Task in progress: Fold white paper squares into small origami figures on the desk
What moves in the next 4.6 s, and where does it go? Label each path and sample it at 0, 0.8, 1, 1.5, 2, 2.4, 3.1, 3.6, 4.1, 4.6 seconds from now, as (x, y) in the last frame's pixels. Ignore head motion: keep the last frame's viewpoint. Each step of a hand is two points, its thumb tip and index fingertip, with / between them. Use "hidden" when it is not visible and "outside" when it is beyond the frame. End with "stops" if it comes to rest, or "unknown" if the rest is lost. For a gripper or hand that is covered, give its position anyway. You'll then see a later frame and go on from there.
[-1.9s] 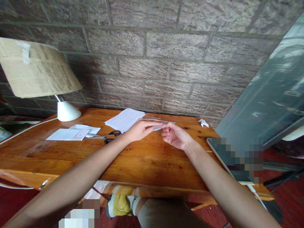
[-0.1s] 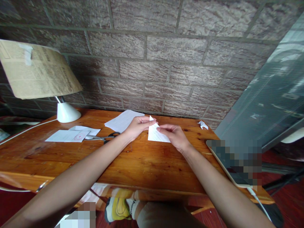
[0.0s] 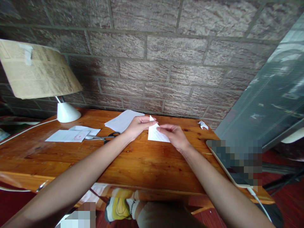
white folded paper triangle: (156, 132) (157, 130) (156, 130) (159, 127) (160, 124) (162, 123) (164, 123) (160, 121) (159, 124) (158, 125)
left hand: (156, 123)/(156, 120) (158, 122)/(156, 123) (156, 120)/(157, 122) (159, 127)/(160, 127) (157, 124)/(159, 124) (159, 125)/(160, 125) (153, 122)/(157, 118) (156, 122)/(157, 118) (155, 120)/(154, 114) (153, 118)/(155, 119)
right hand: (157, 129)/(156, 127) (159, 126)/(158, 126) (159, 126)/(159, 126) (161, 123)/(160, 124) (162, 123)/(161, 123) (164, 122)/(163, 122) (168, 122)/(164, 122) (169, 118)/(167, 115) (160, 126)/(160, 126) (159, 127)/(159, 128)

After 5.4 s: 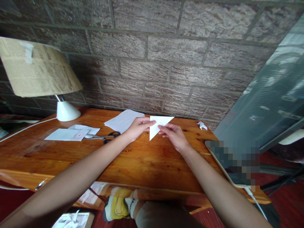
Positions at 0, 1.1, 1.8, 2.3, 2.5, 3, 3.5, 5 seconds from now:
white folded paper triangle: (159, 124) (157, 124) (160, 121) (164, 116) (165, 116) (175, 113) (157, 124) (158, 126)
left hand: (156, 122)/(157, 121) (152, 116)/(152, 117) (157, 123)/(158, 124) (159, 128)/(158, 128) (159, 126)/(158, 126) (159, 128)/(159, 126) (154, 121)/(155, 119) (156, 122)/(156, 122)
right hand: (158, 126)/(158, 127) (158, 127)/(158, 129) (161, 123)/(161, 127) (164, 121)/(165, 126) (165, 120)/(166, 125) (174, 116)/(174, 122) (159, 126)/(158, 128) (158, 127)/(159, 131)

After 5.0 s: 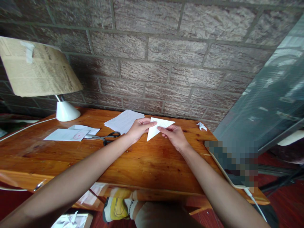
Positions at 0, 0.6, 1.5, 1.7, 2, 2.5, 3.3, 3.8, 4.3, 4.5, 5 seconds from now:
white folded paper triangle: (158, 126) (157, 132) (156, 127) (153, 120) (158, 123) (166, 122) (160, 120) (162, 121) stops
left hand: (156, 123)/(156, 122) (157, 129)/(157, 126) (157, 129)/(157, 127) (154, 123)/(154, 121) (159, 127)/(158, 124) (168, 126)/(165, 125) (161, 124)/(159, 124) (164, 125)/(159, 128) (164, 125)/(161, 128) (158, 116)/(160, 125) (158, 119)/(158, 119)
right hand: (158, 127)/(159, 131) (156, 132)/(157, 133) (161, 127)/(159, 123) (161, 128)/(159, 126) (165, 123)/(164, 125) (169, 127)/(167, 125) (169, 126)/(167, 124) (161, 131)/(159, 132) (161, 129)/(159, 132) (163, 127)/(161, 130) (166, 125)/(167, 124)

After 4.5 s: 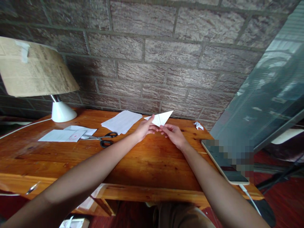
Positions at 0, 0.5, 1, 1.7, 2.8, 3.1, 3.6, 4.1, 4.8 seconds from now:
white folded paper triangle: (161, 118) (161, 119) (157, 122) (157, 127) (159, 128) (159, 130) (159, 131) (158, 130) (156, 130)
left hand: (155, 115)/(157, 124) (155, 118)/(156, 118) unknown
right hand: (160, 126)/(159, 130) (164, 124)/(165, 123) (163, 124)/(165, 123) (162, 125)/(162, 125) (163, 123)/(163, 125) (163, 123)/(163, 125) (163, 125)/(162, 125) stops

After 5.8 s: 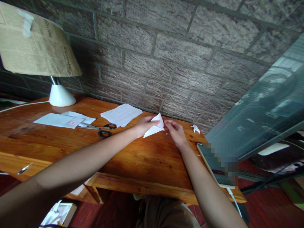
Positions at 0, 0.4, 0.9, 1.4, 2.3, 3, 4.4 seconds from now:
left hand: (162, 122)/(161, 121) (161, 121)/(159, 120) (161, 121)/(160, 118) (161, 118)/(160, 117) (159, 116)/(160, 114) (160, 120)/(161, 118) (161, 119)/(159, 118)

